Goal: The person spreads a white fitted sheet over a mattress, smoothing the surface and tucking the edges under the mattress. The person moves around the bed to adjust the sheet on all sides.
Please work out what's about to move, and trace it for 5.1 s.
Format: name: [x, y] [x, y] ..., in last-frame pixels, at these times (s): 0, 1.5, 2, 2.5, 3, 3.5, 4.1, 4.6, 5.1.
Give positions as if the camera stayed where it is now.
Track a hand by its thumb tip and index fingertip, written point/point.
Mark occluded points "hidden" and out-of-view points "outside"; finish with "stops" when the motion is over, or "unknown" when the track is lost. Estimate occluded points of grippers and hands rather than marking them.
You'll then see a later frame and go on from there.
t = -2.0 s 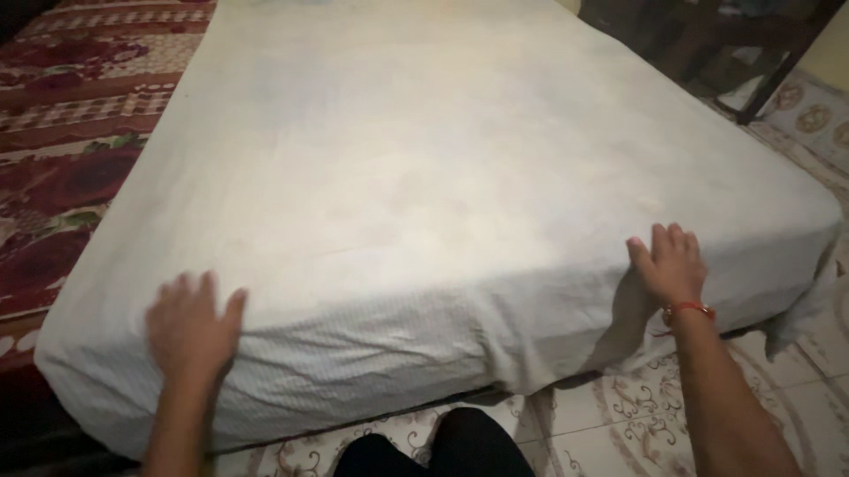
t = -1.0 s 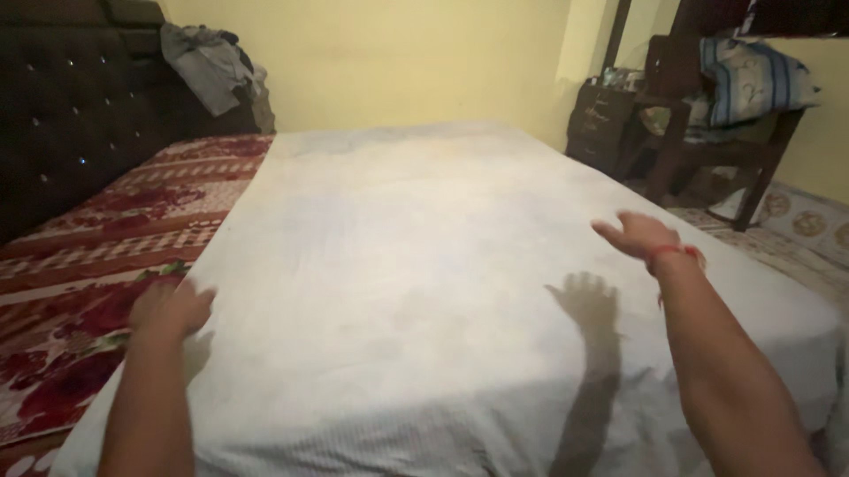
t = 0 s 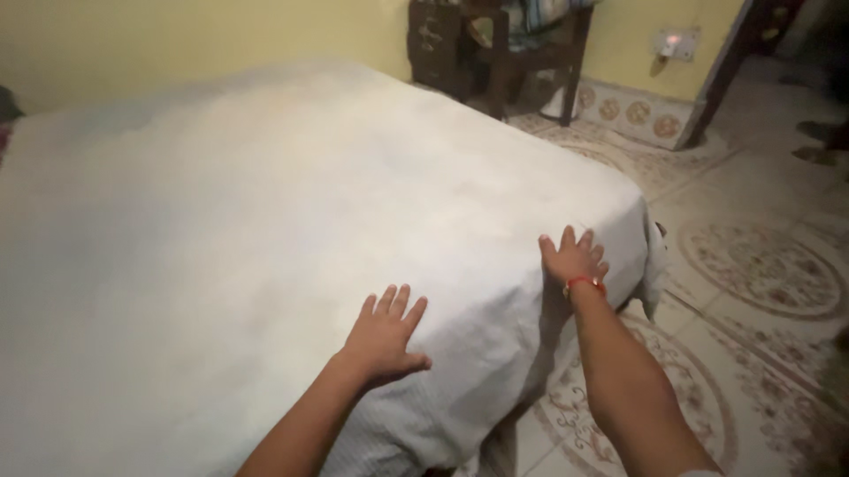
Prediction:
white bed sheet: [305, 238] [299, 332] [287, 346] [292, 325] [285, 318] [266, 342] [272, 343] [276, 335] [261, 332]
left hand: [427, 362]/[419, 297] outside outside outside outside outside outside outside outside
right hand: [539, 239]/[567, 230] outside/[328, 469] [335, 458]/[331, 466] [332, 432]/[327, 435] [330, 428]/[321, 429] outside outside outside outside

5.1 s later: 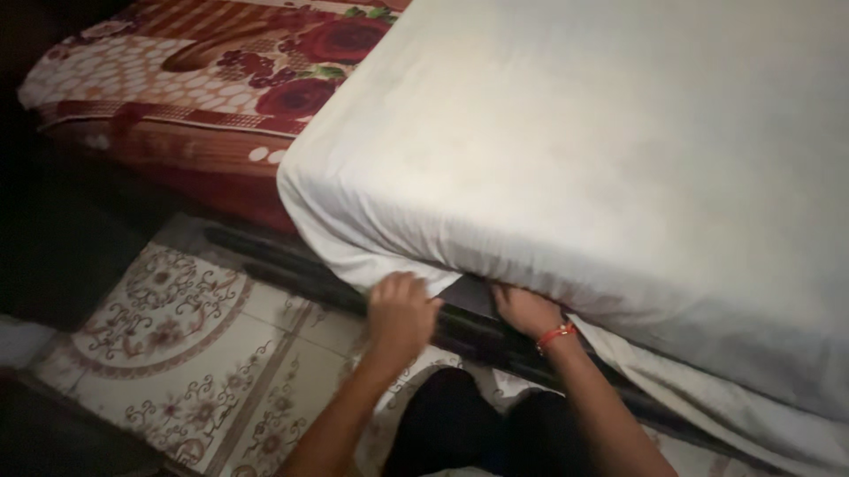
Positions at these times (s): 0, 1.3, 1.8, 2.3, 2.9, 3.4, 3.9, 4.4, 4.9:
white bed sheet: [597, 172] [569, 154] [571, 148] [574, 143] [613, 166] [614, 210] [655, 213] [683, 233] [659, 232]
left hand: [440, 298]/[421, 273] [374, 271]/[346, 245] [351, 265]/[335, 255] [339, 254]/[316, 228] [429, 266]/[423, 267] [593, 381]/[595, 355] [639, 382]/[643, 341] [651, 408]/[665, 363] [670, 387]/[695, 347]
right hand: [494, 289]/[497, 279] [502, 290]/[512, 291] [501, 287]/[511, 289] [500, 288]/[507, 283] [476, 304]/[508, 288] [636, 391]/[697, 371] [654, 375]/[697, 375] [656, 414]/[708, 383] [672, 381]/[701, 355]

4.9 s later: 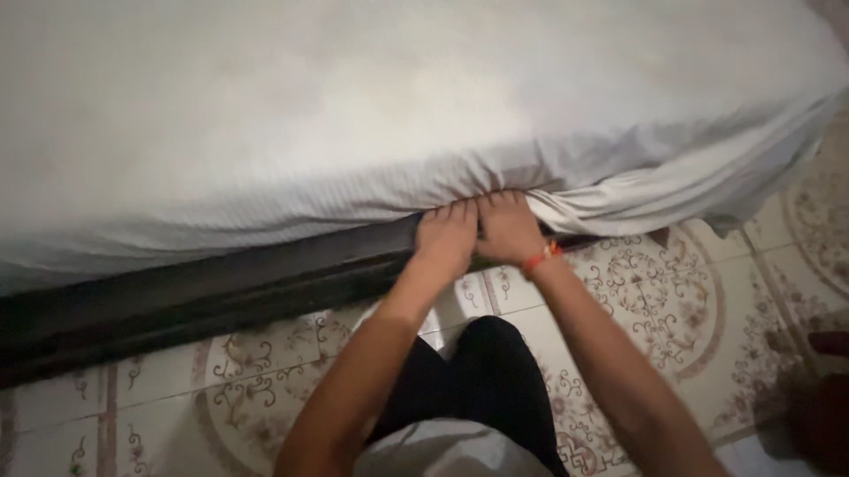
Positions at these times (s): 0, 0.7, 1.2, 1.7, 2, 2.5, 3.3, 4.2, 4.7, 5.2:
white bed sheet: [398, 113] [399, 25] [437, 2] [465, 42] [429, 62] [420, 121] [434, 128] [475, 117] [445, 105] [434, 110]
left hand: [468, 248]/[472, 204] [522, 90]/[502, 39] [524, 102]/[500, 50] [525, 143]/[493, 84] [555, 228]/[536, 180] [451, 202]/[441, 200] [408, 227]/[386, 213] [399, 233]/[382, 222] [360, 235]/[341, 220] [350, 233]/[328, 216]
right hand: [469, 241]/[482, 206] [541, 134]/[563, 76] [562, 98]/[602, 47] [628, 96]/[644, 80] [639, 93]/[644, 92] [475, 215]/[471, 200] [449, 245]/[450, 208] [438, 255]/[438, 217] [411, 259]/[408, 217] [394, 265]/[391, 221]

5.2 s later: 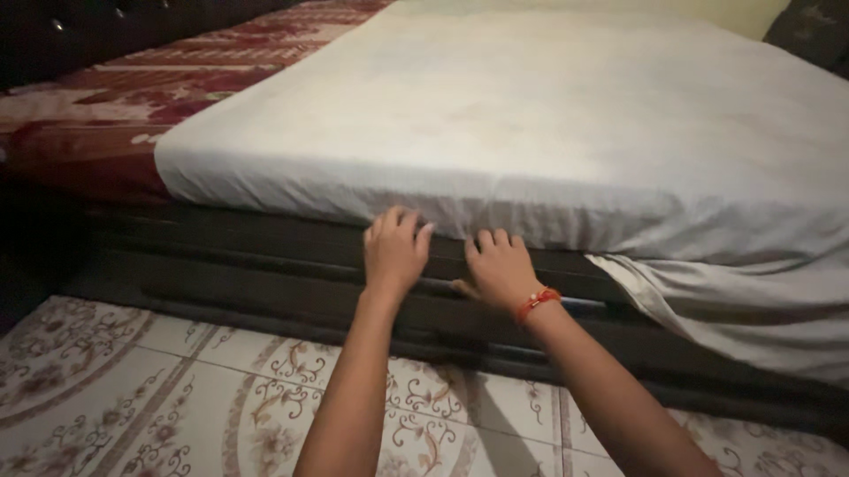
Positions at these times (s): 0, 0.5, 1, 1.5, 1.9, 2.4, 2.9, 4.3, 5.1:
white bed sheet: [531, 139] [528, 137] [485, 141] [453, 137] [440, 128] [451, 119] [422, 125] [414, 122] [500, 140]
left hand: [430, 231]/[418, 215] [399, 226]/[382, 207] [386, 226]/[363, 205] [366, 230]/[328, 208] [344, 225]/[301, 201] [319, 220]/[274, 205] [247, 198]/[204, 200] [271, 219]/[250, 214] [535, 262]/[530, 257]
right hand: [459, 281]/[469, 236] [443, 262]/[451, 230] [423, 259]/[423, 232] [400, 279]/[399, 228] [394, 274]/[403, 232] [399, 280]/[407, 235] [393, 271]/[403, 237] [392, 273]/[402, 237] [533, 321]/[517, 284]

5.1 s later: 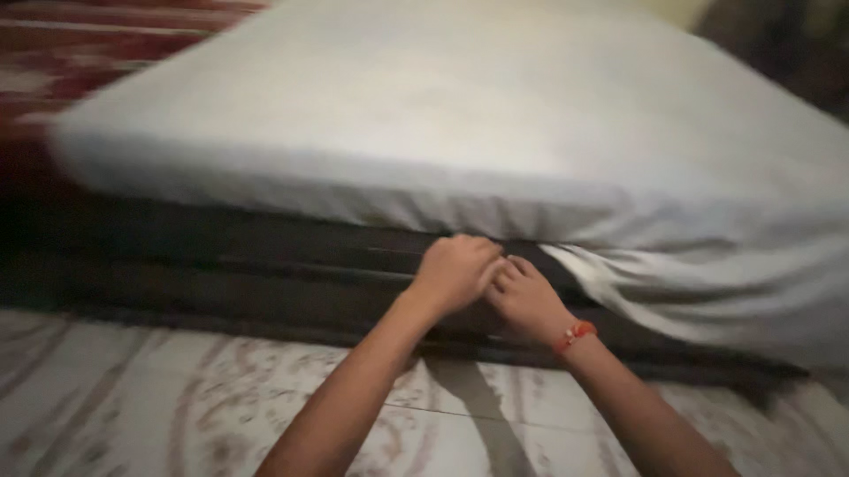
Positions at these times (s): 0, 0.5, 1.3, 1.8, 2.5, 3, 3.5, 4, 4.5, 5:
white bed sheet: [464, 133] [534, 152] [563, 150] [548, 154] [535, 147] [537, 160] [560, 163] [561, 144] [562, 145] [571, 148]
left hand: [500, 259]/[495, 254] [594, 289]/[596, 267] [576, 271]/[578, 253] [586, 279]/[581, 253] [588, 296]/[598, 255] [594, 293]/[610, 240] [631, 320]/[657, 267] [628, 328]/[637, 268] [642, 321]/[648, 261] [612, 287]/[603, 248]
right hand: [496, 316]/[482, 280] [571, 338]/[580, 315] [640, 282]/[646, 271] [633, 264]/[647, 264] [596, 278]/[617, 252] [598, 279]/[610, 249] [641, 304]/[673, 257] [649, 315]/[681, 266] [672, 261]/[706, 267] [643, 272]/[670, 257]

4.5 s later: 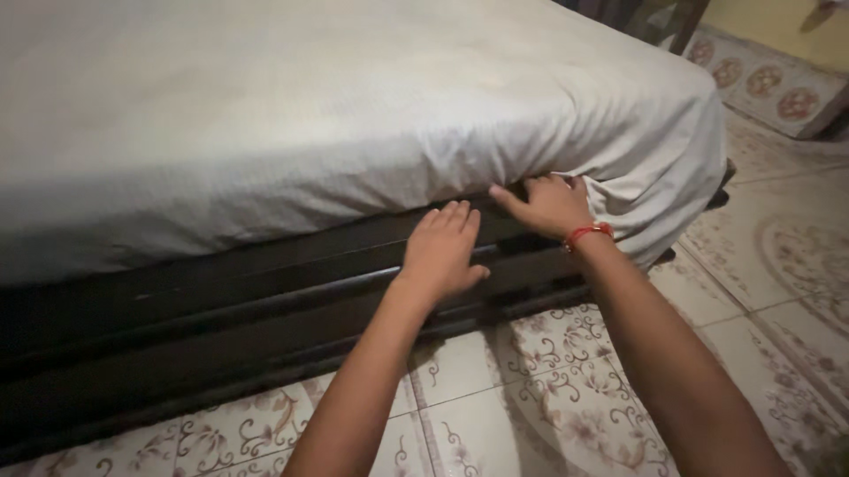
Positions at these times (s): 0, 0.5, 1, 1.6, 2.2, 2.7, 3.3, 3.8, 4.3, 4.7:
white bed sheet: [358, 113] [356, 113] [337, 112] [313, 104] [311, 100] [358, 96] [439, 88] [455, 79] [427, 99] [457, 102]
left hand: [483, 272]/[472, 210] [442, 249]/[425, 212] [424, 256]/[411, 217] [411, 234]/[402, 193] [431, 259]/[424, 204] [474, 235]/[467, 192] [536, 197]/[526, 169] [615, 178]/[609, 141] [633, 191]/[628, 171] [647, 200]/[654, 169]
right hand: [495, 203]/[530, 198] [470, 223]/[494, 199] [445, 216]/[483, 206] [436, 197]/[462, 167] [467, 193]/[465, 141] [572, 173]/[572, 139] [702, 127]/[722, 111] [714, 118]/[722, 119] [676, 175]/[678, 162] [668, 163]/[677, 159]

